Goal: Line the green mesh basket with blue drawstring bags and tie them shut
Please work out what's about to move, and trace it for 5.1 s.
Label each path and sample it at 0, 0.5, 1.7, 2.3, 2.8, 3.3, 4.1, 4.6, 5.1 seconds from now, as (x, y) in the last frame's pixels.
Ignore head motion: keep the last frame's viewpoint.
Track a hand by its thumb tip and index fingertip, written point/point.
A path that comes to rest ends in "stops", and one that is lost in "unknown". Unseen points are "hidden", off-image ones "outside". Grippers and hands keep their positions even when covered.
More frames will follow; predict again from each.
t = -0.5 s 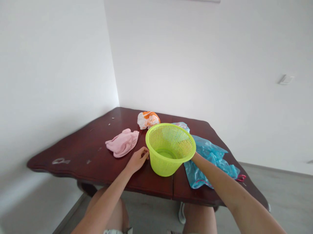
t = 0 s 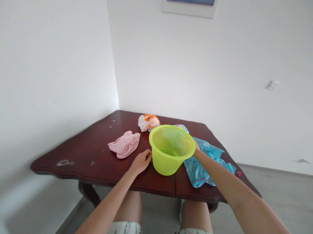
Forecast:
pink cloth: (124, 144) (124, 144) (124, 144) (128, 142) (119, 137) (172, 127) (172, 147) (179, 152) (171, 153)
green mesh basket: (171, 149) (171, 149) (171, 149) (171, 149) (171, 149) (171, 149) (176, 149) (175, 142) (177, 140)
left hand: (152, 156)/(152, 158) (152, 156)/(152, 158) (142, 146)/(142, 142) (131, 144)/(131, 140) (122, 135)/(116, 134) (174, 129)/(179, 127) (169, 163)/(159, 144) (171, 156)/(162, 139) (173, 156)/(163, 143)

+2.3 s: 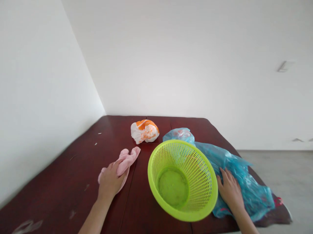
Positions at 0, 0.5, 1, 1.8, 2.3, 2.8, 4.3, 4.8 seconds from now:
blue drawstring bag: (235, 178) (235, 178) (235, 178) (235, 178) (235, 178) (235, 178) (230, 181) outside
pink cloth: (121, 164) (105, 169) (185, 167) (181, 173) (189, 175) (179, 178) (99, 202) (99, 202)
green mesh basket: (181, 179) (181, 179) (181, 179) (189, 183) (185, 170) (187, 166) (190, 172) (190, 172)
left hand: (125, 167)/(125, 160) (107, 170)/(99, 166) (193, 187)/(193, 162) (187, 228)/(164, 186) (185, 204)/(167, 174) (187, 201)/(169, 176) (99, 200)/(108, 183) outside
right hand: (219, 176)/(221, 169) (239, 175)/(238, 164) (176, 196)/(183, 146) (185, 173)/(179, 173) (181, 184)/(183, 181) (176, 174)/(176, 174) (255, 193)/(255, 189) outside

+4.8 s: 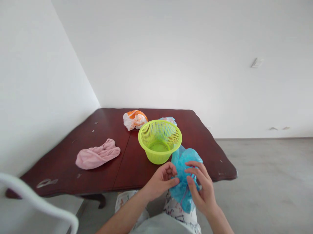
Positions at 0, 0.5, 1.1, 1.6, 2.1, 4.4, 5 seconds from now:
blue drawstring bag: (185, 175) (169, 179) (159, 187) (157, 186) (153, 186) (166, 159) (167, 141)
left hand: (179, 179)/(173, 173) (164, 171)/(161, 170) (159, 166)/(158, 166) (152, 182)/(159, 163) (143, 162)/(144, 165) (174, 174)/(174, 168) (165, 138)/(158, 130)
right hand: (189, 176)/(186, 173) (175, 187)/(178, 181) (169, 173)/(174, 179) (159, 177)/(163, 179) (184, 158)/(184, 165) unknown

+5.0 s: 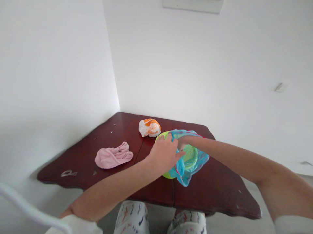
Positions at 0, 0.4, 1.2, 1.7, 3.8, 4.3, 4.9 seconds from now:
blue drawstring bag: (188, 156) (183, 148) (184, 148) (191, 146) (184, 151) (177, 139) (177, 139)
orange and white plastic bag: (150, 127) (150, 127) (150, 127) (150, 127) (150, 127) (154, 126) (153, 115)
left hand: (184, 152)/(176, 143) (161, 134)/(160, 128) (151, 147)/(156, 138) (163, 153)/(163, 154) (180, 150)/(177, 147) (161, 127)/(153, 115) (148, 120)/(148, 114)

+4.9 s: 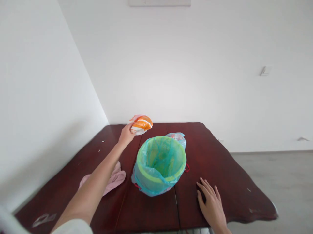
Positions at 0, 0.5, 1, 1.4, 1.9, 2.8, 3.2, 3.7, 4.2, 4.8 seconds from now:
blue drawstring bag: (159, 165) (159, 165) (159, 165) (159, 165) (159, 165) (156, 182) (155, 186) (163, 176) (164, 174) (164, 156)
orange and white plastic bag: (141, 125) (172, 194) (169, 211) (158, 172) (162, 170) stops
left hand: (136, 131)/(136, 124) outside/(191, 215) outside/(166, 200) (163, 184)/(159, 162) (157, 162)/(161, 156) (152, 196)/(157, 195) (141, 179)/(142, 180) (142, 163)/(144, 166) (144, 153)/(144, 155) (152, 126)/(148, 132)
right hand: (200, 191)/(197, 183) (171, 204)/(187, 169) (167, 202)/(162, 181) (161, 191)/(174, 162) (199, 184)/(200, 176) (172, 192)/(168, 192) (191, 178)/(190, 180) (193, 176)/(192, 172) (192, 158)/(191, 160) (177, 135)/(182, 137)

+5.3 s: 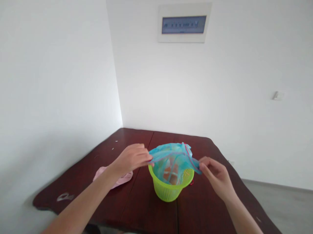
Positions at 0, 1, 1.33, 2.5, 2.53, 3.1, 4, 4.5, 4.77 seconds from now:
blue drawstring bag: (172, 162) (168, 187) (169, 186) (167, 172) (167, 171) (180, 175) (176, 164) (177, 170) (183, 190)
left hand: (152, 165)/(150, 163) (144, 197)/(138, 200) (137, 185)/(127, 193) (128, 154)/(116, 148) (129, 154)/(116, 148) (156, 186)/(139, 139) (140, 131)/(147, 136) (179, 138)/(183, 127) (188, 167)/(189, 166)
right hand: (201, 165)/(203, 174) (191, 192)/(197, 202) (197, 195)/(202, 202) (208, 183)/(205, 170) (207, 183)/(204, 169) (215, 174)/(204, 159) (220, 146)/(213, 151) (192, 143)/(188, 141) (183, 161)/(178, 155)

